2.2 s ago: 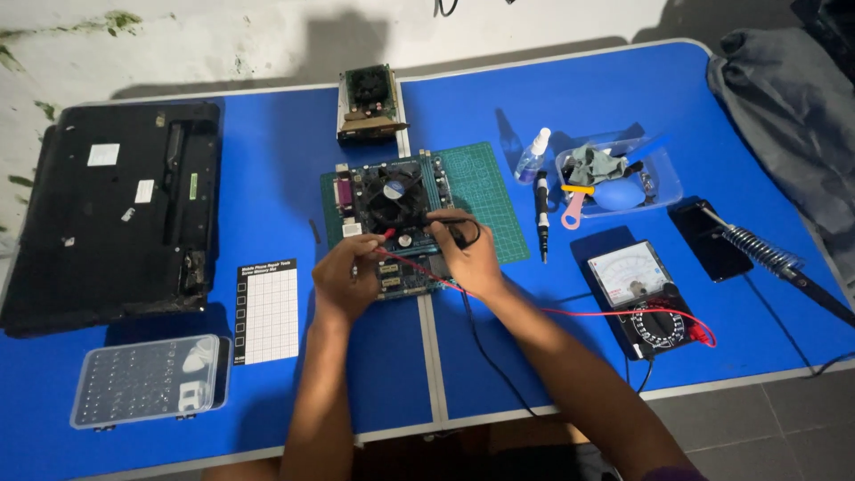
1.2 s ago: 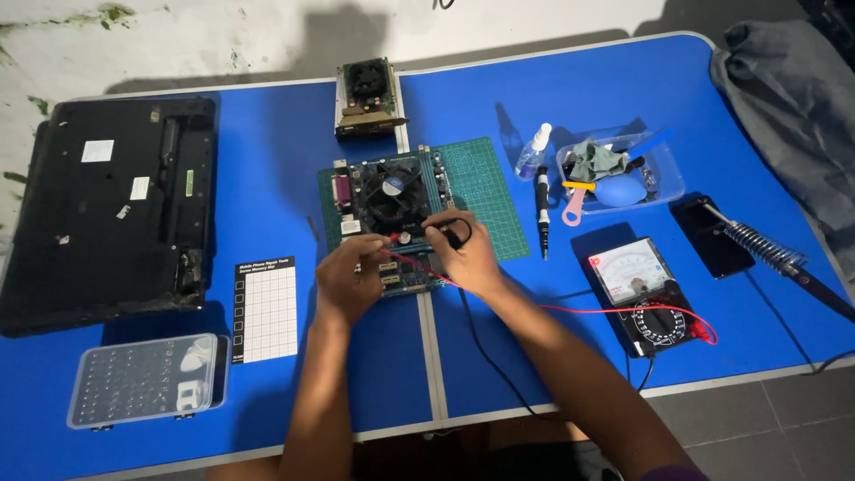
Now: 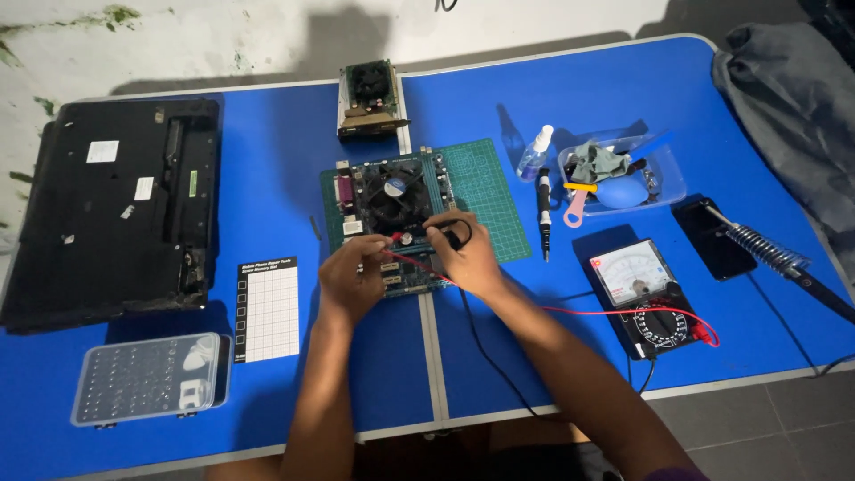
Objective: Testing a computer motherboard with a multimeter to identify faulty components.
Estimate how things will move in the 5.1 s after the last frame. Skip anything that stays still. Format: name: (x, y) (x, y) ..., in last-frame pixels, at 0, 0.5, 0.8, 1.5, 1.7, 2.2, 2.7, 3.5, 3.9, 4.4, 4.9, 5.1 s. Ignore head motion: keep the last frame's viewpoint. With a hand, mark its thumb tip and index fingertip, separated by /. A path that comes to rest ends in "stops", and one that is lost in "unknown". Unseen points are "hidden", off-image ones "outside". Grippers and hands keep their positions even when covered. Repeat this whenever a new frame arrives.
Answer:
red multimeter probe: (393, 238) (394, 240) (394, 241) (393, 242) (393, 242) (386, 246) (385, 256) (391, 255) (390, 255) (397, 255) stops
black multimeter probe: (444, 231) (443, 232) (443, 233) (441, 235) (441, 235) (444, 237) (438, 247) stops
left hand: (379, 241)/(386, 251) (381, 242)/(388, 253) (382, 244)/(388, 254) (383, 243)/(388, 252) (382, 242)/(387, 250) (379, 245)/(384, 254) (378, 246)/(380, 253) (387, 249)/(387, 255) stops
right hand: (431, 228)/(423, 226) (430, 228)/(422, 227) (429, 229)/(421, 229) (428, 228)/(426, 238) (427, 228)/(420, 232) (430, 231)/(423, 234) (426, 240)/(420, 241) (418, 250)/(417, 248) stops

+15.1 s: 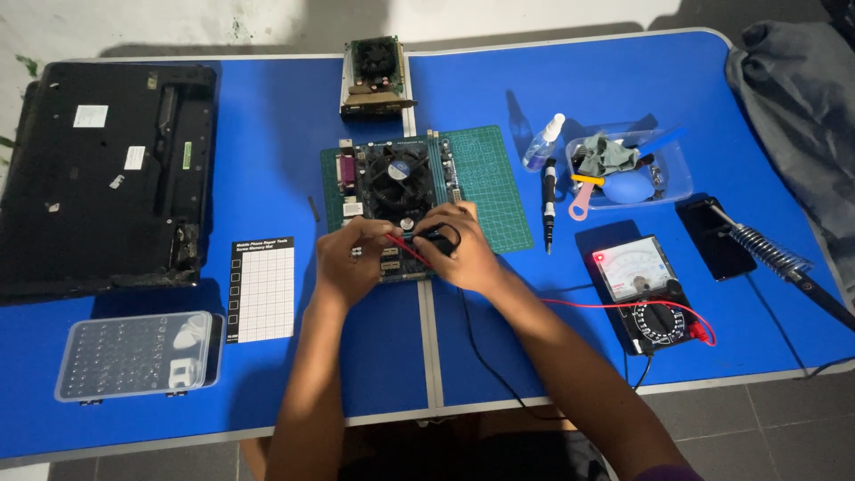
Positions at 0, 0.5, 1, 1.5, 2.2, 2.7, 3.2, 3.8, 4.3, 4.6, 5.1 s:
black multimeter probe: (434, 239) (434, 239) (434, 239) (448, 233) (454, 234) stops
right hand: (415, 237)/(421, 239) (416, 239)/(413, 234) (416, 239)/(413, 233) (427, 232)/(426, 227) (432, 238)/(436, 236) (434, 239)/(434, 238) (434, 238)/(434, 238) (433, 240)/(435, 239) (433, 238)/(433, 238) (436, 232)/(439, 235) (436, 230)/(440, 233)

